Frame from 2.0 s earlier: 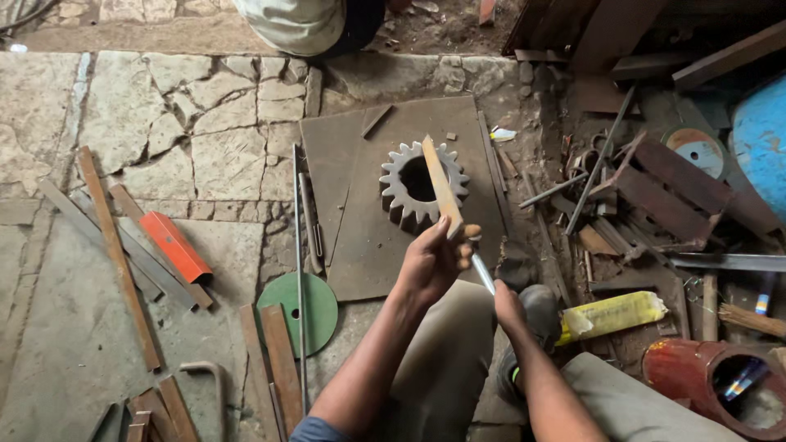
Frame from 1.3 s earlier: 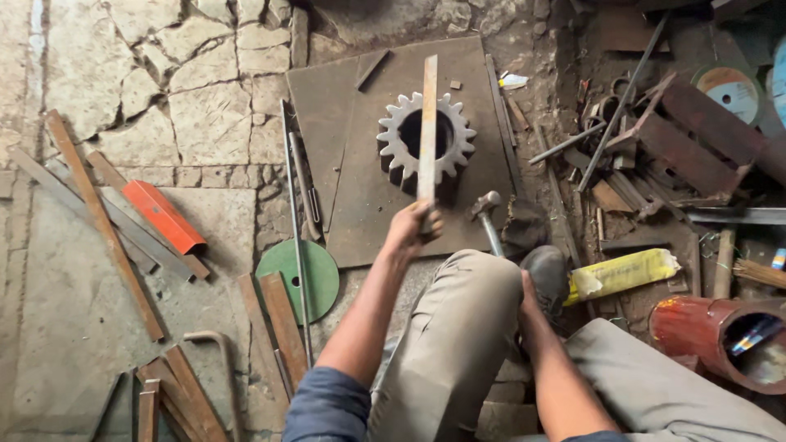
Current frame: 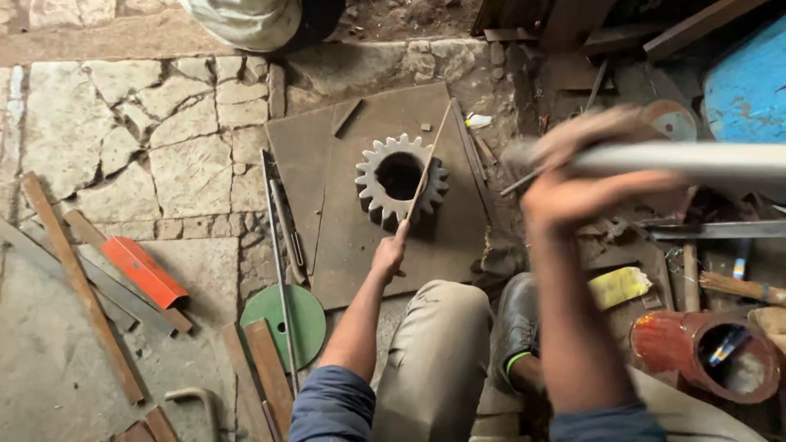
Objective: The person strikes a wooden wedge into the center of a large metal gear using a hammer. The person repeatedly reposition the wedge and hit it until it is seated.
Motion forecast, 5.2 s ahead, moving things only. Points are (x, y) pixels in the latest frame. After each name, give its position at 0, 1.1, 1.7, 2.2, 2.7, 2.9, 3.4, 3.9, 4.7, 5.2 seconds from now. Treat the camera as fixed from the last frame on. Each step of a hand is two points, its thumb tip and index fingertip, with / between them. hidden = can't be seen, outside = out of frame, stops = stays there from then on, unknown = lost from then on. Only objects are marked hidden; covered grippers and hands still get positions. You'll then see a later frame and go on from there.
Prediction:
metal-handled hammer: (663, 160) (483, 246) (486, 256) (485, 253) (650, 193) (663, 143) (544, 187) (480, 243) (507, 193) (457, 208)
rusty grey flat metal bar: (427, 166) (409, 214) (429, 194) (418, 189) (425, 181) (423, 180) (407, 203) (437, 176) (416, 171) (425, 202)
left hand: (405, 221)/(406, 251) (410, 270)/(426, 256) (440, 233)/(454, 231) (419, 220)/(437, 224) (414, 233)/(402, 237) (410, 233)/(415, 249) (399, 260)/(394, 272) (444, 219)/(470, 219) (402, 243)/(400, 234) (397, 281)/(411, 249)
right hand: (577, 178)/(556, 166) (476, 278)/(473, 283) (487, 294)/(496, 298) (491, 292)/(496, 294) (591, 205)/(577, 209) (626, 195)/(604, 193) (532, 232)/(517, 240) (484, 279)/(477, 276) (511, 240)/(497, 256) (476, 240)/(480, 255)

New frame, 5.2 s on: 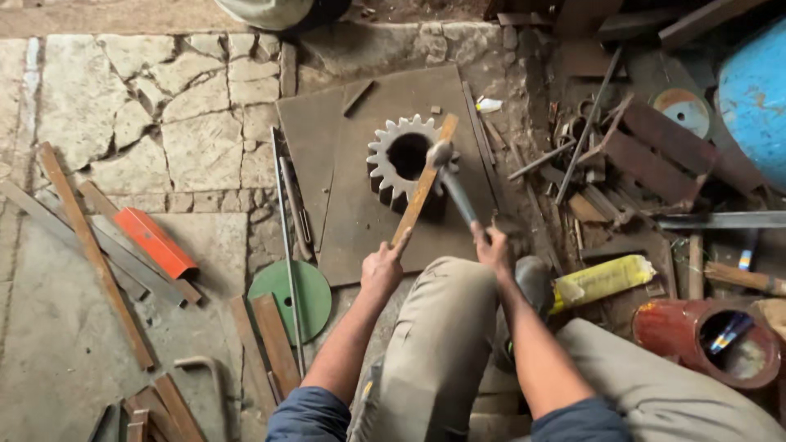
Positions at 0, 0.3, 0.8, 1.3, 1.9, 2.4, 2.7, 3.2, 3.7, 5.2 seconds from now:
metal-handled hammer: (457, 193) (495, 149) (474, 213) (453, 214) (458, 216) (455, 213) (456, 212) (449, 213) (453, 221) (460, 243)
rusty grey flat metal bar: (424, 184) (424, 206) (406, 219) (300, 227) (92, 233) stops
rusty brown flat metal bar: (250, 361) (250, 361) (250, 361) (250, 361) (250, 361) (258, 360) (266, 351) (247, 327) (406, 121) (448, 138)
left hand: (394, 263)/(409, 232) (387, 286)/(404, 253) (363, 302)/(358, 268) (308, 306)/(299, 304) (218, 311)/(204, 299) (284, 365)/(256, 365) (281, 364)/(269, 364) (256, 336)/(263, 343) (379, 184)/(380, 186) (443, 169)/(475, 186)
right hand: (474, 225)/(478, 241) (498, 199)/(491, 213) (481, 252)/(483, 261) (469, 267)/(474, 273) (475, 267)/(481, 271) (475, 264)/(480, 268) (481, 263)/(484, 267) (469, 262)/(479, 260) (468, 276)/(476, 270) (468, 285)/(476, 270)

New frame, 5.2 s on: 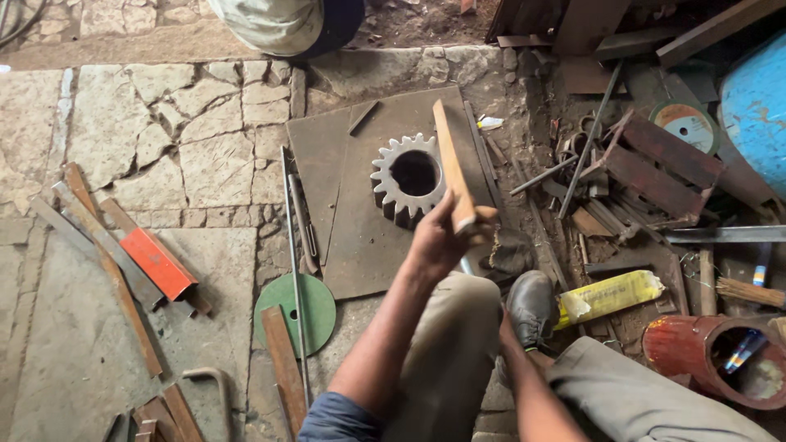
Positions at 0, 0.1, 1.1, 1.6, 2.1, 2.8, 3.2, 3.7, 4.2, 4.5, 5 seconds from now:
metal-handled hammer: (467, 265) (467, 253) (480, 192) (478, 186) (471, 221) (459, 209) (455, 185) (477, 256) (527, 154) (525, 179) (552, 152)
rusty brown flat metal bar: (451, 163) (440, 183) (436, 153) (443, 135) (425, 153) (466, 146) (464, 126) (456, 141) (438, 180) (454, 159) (434, 199)
left hand: (447, 192)/(479, 209) (436, 224)/(455, 235) (411, 243)/(412, 259) (415, 223)/(416, 237) (394, 238)/(400, 258) (466, 193)/(500, 193) (469, 170)/(486, 177) (453, 174)/(507, 164) (427, 252)/(412, 242) (422, 239)/(410, 231) (395, 280)/(391, 272)
right hand: (476, 308)/(484, 292) (477, 306)/(481, 288) (485, 229)/(485, 248) (485, 228)/(480, 239) (483, 256)/(487, 267) (476, 253)/(477, 267) (472, 261)/(477, 269) (475, 260)/(480, 279) (528, 221)/(509, 238) (512, 226)/(497, 228) (536, 212)/(517, 218)

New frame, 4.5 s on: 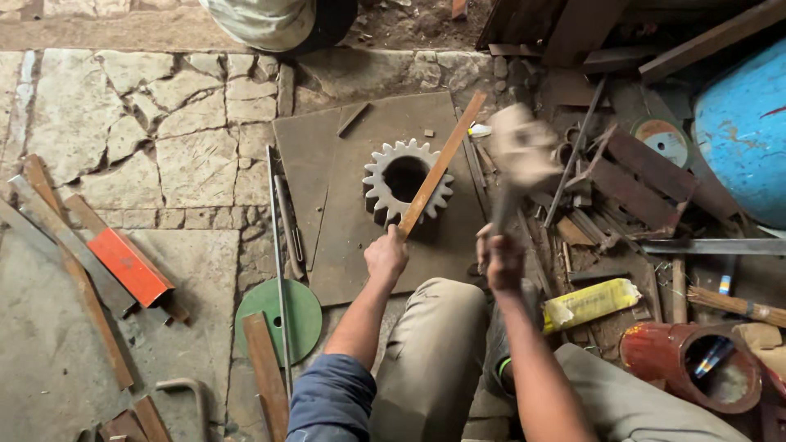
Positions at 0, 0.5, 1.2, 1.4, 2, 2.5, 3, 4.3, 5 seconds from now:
metal-handled hammer: (511, 190) (537, 165) (458, 230) (462, 250) (462, 248) (484, 212) (502, 184) (757, 70) (477, 238)
rusty brown flat metal bar: (440, 167) (419, 205) (420, 204) (440, 185) (454, 160) (416, 214) (398, 248) (396, 256) (406, 240)
left hand: (405, 245)/(393, 236) (376, 285)/(373, 278) (410, 224)/(426, 239) (436, 192)/(459, 195) (445, 158)/(479, 170) (392, 259)/(396, 268) (368, 313)/(372, 320) (364, 319)/(366, 335) (396, 278)/(395, 288)
right hand: (497, 237)/(482, 238) (521, 224)/(501, 228) (473, 266)/(472, 293) (472, 264)/(469, 287) (471, 263)/(469, 281) (493, 251)/(480, 274) (489, 226)/(484, 238) (627, 151)/(593, 170) (467, 290)/(475, 306)

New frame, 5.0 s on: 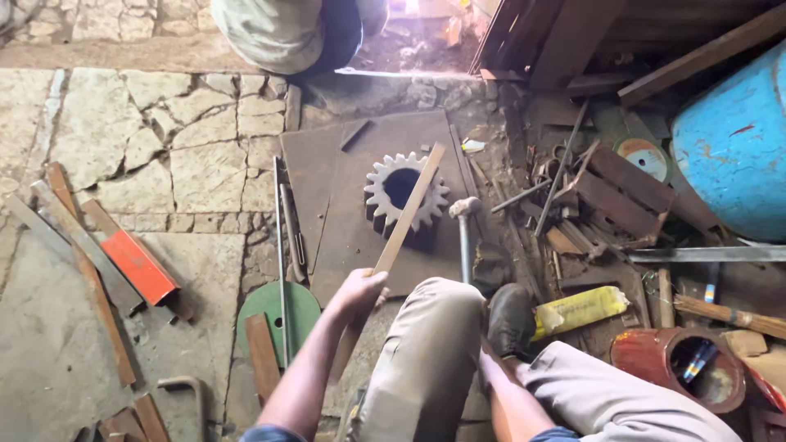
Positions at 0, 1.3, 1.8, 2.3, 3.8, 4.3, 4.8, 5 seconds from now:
metal-handled hammer: (464, 243) hidden (451, 249) (505, 198) (470, 237) (470, 217) (468, 205) (466, 204)
rusty brown flat metal bar: (397, 239) (449, 199) (431, 191) (440, 180) (457, 169) (470, 171) stops
left hand: (387, 274)/(386, 284) (446, 207)/(463, 225) (400, 277)/(382, 263) (400, 247)/(391, 240) (450, 199)/(462, 195) (463, 206)/(485, 206) (455, 206)/(479, 203) (455, 205)/(478, 200)
right hand: (455, 292)/(463, 308) (446, 305)/(449, 321) (463, 298)/(461, 316) (493, 243)/(481, 248) (463, 266)/(464, 262) (481, 205)/(475, 205) (470, 184)/(472, 195) (468, 183)/(471, 193)

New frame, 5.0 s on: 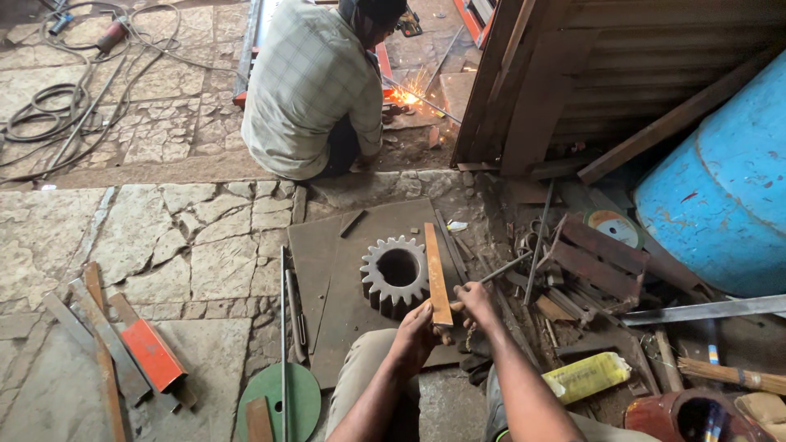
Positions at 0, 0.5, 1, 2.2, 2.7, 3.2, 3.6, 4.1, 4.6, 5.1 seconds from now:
left hand: (429, 304)/(451, 299) (406, 291)/(424, 284) (422, 289)/(453, 289) (428, 297)/(451, 294) (431, 297)/(451, 294) (431, 296)/(450, 295) (429, 296)/(452, 294) stops
right hand: (455, 287)/(459, 296) (456, 289)/(461, 299) (456, 296)/(460, 309) (453, 303)/(449, 299) (457, 297)/(454, 300) (461, 304)/(451, 303) (462, 301)/(453, 302) (459, 301)/(452, 303) (456, 298)/(454, 302) (456, 301)/(454, 312)

